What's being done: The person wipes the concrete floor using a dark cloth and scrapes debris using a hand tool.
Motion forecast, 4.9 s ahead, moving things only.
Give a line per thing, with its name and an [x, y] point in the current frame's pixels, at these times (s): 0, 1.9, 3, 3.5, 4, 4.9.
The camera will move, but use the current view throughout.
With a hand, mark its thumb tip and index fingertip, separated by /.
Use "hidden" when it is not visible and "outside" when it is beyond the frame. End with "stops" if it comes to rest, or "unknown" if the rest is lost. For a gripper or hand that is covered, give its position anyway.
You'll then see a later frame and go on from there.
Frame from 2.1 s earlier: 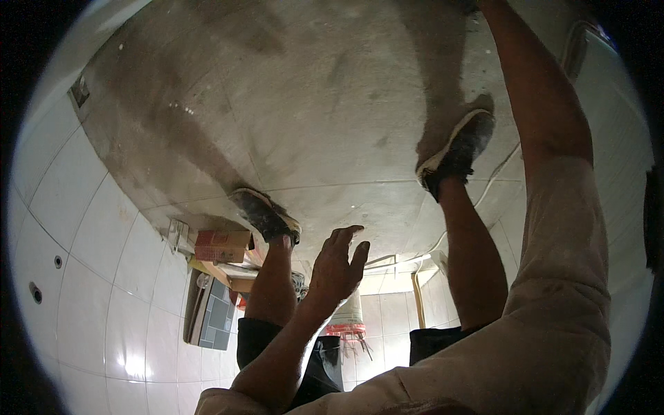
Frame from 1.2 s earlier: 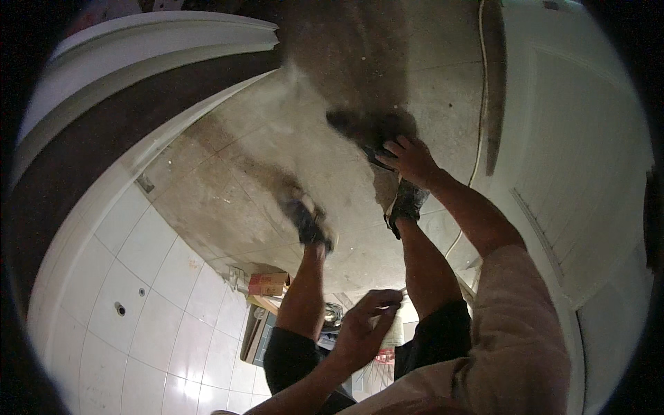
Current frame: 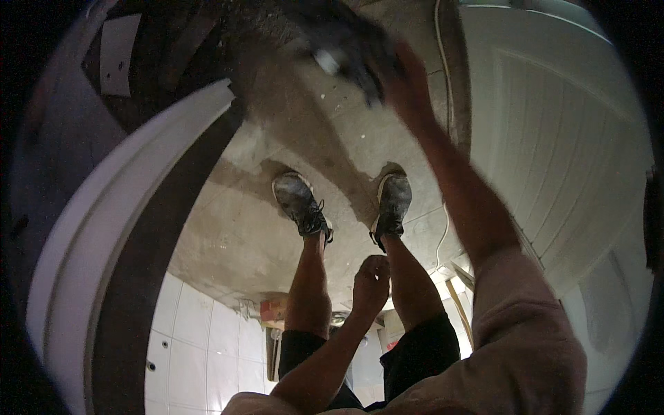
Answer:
dark cloth: [348, 47] [266, 35] [300, 52] [307, 47] [301, 55] [311, 19]
left hand: [387, 269]/[387, 263] [410, 271]/[398, 254] [421, 271]/[408, 258] [422, 269]/[411, 260] [424, 271]/[413, 261] [421, 270]/[412, 252]
right hand: [371, 57]/[377, 45] [269, 50]/[257, 40] [245, 88]/[249, 72] [246, 77]/[253, 50] [258, 90]/[251, 73] [341, 21]/[335, 12]

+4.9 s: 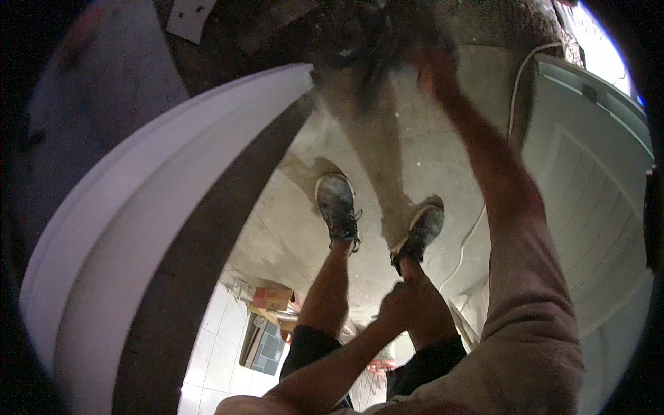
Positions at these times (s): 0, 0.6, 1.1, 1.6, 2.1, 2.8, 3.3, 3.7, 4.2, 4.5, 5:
dark cloth: [389, 41] [471, 111] [484, 58] [464, 49] [482, 123] [398, 412] outside outside outside outside outside
white panel door: [591, 197] [591, 197] [591, 197] [591, 197] [591, 197] [591, 197] [591, 197] [618, 328] hidden hidden hidden
left hand: [427, 304]/[421, 286] [414, 273]/[408, 276] [412, 278]/[410, 273] [412, 282]/[411, 278] [407, 276]/[404, 275] [398, 406]/[415, 387] outside outside outside unknown
right hand: [418, 54]/[413, 42] [474, 115]/[490, 121] [491, 57]/[512, 62] [481, 60]/[495, 58] [463, 83]/[474, 81] outside/[413, 401] [517, 386]/[526, 378] [515, 400]/[524, 395] outside outside/[506, 410] outside

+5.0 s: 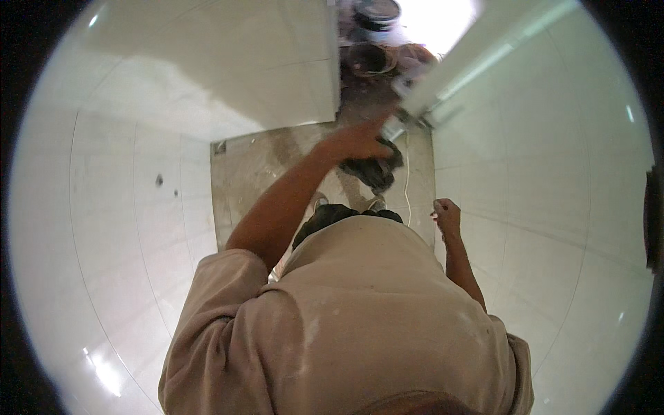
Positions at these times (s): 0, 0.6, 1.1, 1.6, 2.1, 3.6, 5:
dark cloth: [373, 167] [256, 270] [298, 269] [317, 192] [371, 156] [247, 274] [262, 295]
white panel door: [456, 67] [417, 115] stops
small orange bucket: hidden [252, 343] [252, 343] [252, 343] [252, 343] [252, 343] [244, 356]
left hand: [390, 153]/[393, 113] [260, 255]/[257, 260] [288, 281]/[288, 285] [307, 172]/[301, 174] [313, 257]/[312, 259] [276, 308]/[276, 305] [270, 318]/[262, 312]
right hand: [436, 202]/[435, 203] [460, 193]/[467, 191] [459, 170]/[461, 173] [366, 146]/[361, 144] [388, 135]/[388, 128] [239, 280]/[232, 272] [238, 351]/[236, 345]

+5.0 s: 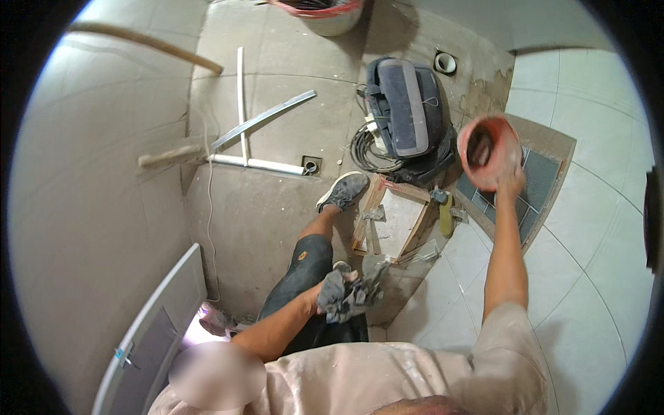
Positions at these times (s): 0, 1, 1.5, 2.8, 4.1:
dark cloth: [350, 292] [394, 296] hidden hidden hidden
small orange bucket: [489, 153] [379, 286] [317, 340] [186, 399] [176, 406]
left hand: [347, 277]/[357, 287] [278, 331]/[279, 323] [269, 358]/[273, 355] [288, 363]/[288, 362] [263, 362]/[265, 360]
right hand: [495, 160]/[493, 161] [423, 325]/[428, 328] [315, 312]/[324, 311] [177, 377]/[177, 373] [160, 407]/[161, 406]

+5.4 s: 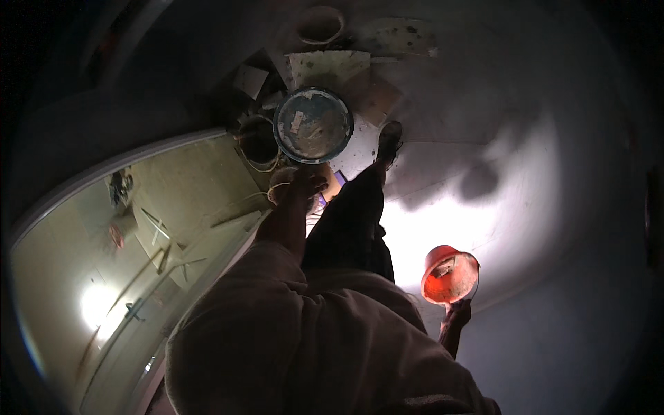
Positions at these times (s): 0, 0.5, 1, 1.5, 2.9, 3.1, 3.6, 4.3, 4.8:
small orange bucket: [449, 276] [472, 273] [505, 221] [520, 213] hidden hidden [484, 162] stops
blue lidded paint pail: [313, 126] [316, 158] [355, 116] [501, 88] [505, 104] stops
pale mortar bucket with tool: [258, 141] [258, 141] [258, 141] [258, 141] [258, 141] [268, 154] [369, 142] [485, 87] [485, 87]
brownish mortar bucket: [283, 187] [283, 187] [283, 187] [283, 187] [283, 187] [283, 187] [283, 187] [299, 200] [402, 140]
left hand: [307, 168]/[313, 168] [342, 193]/[334, 185] [374, 148]/[365, 140] [493, 104]/[489, 106] [366, 257]/[356, 256] [358, 257]/[352, 259] [351, 259]/[340, 255] [286, 218]/[282, 215] [414, 163]/[414, 160]
right hand: [462, 297]/[461, 296] [494, 301]/[492, 304] [525, 244]/[524, 248] [536, 239]/[533, 244] [362, 150]/[367, 149] [287, 149]/[297, 141] [373, 147]/[374, 147] [462, 131]/[461, 131] [448, 149]/[443, 147]

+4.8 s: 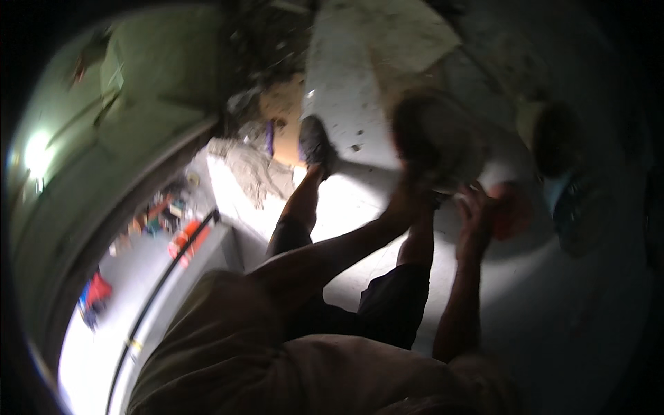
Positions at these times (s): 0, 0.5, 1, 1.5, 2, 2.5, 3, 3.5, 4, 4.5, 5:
brownish mortar bucket: [436, 137] [480, 166] [487, 164] [493, 161] [500, 159] stops
flattened purple cardboard box: [283, 116] [283, 116] [291, 119] [298, 117] [258, 114] [317, 96] [280, 56] [241, 29] [240, 23] [237, 19] [223, 16]
white and dark tile pieces: outside outside outside outside outside outside outside outside outside outside [289, 18]
crumpled grey scrap: hidden [258, 84] [275, 75] [423, 112] hidden hidden hidden hidden hidden hidden hidden
left hand: [430, 185]/[432, 176] [303, 153]/[304, 154] [307, 162]/[311, 167] [304, 168]/[310, 169] [280, 150]/[281, 149] [367, 166]/[361, 135] [329, 84]/[337, 82] [294, 56]/[301, 60] [292, 56]/[294, 60] [287, 56]/[293, 59] [276, 51]/[292, 45]
right hand: [485, 199]/[479, 186] [498, 170]/[515, 165] [281, 79]/[274, 67] [437, 114]/[444, 103] [469, 154]/[478, 152] [370, 88]/[367, 88] [326, 31]/[337, 32] outside outside outside [312, 6]/[315, 12]

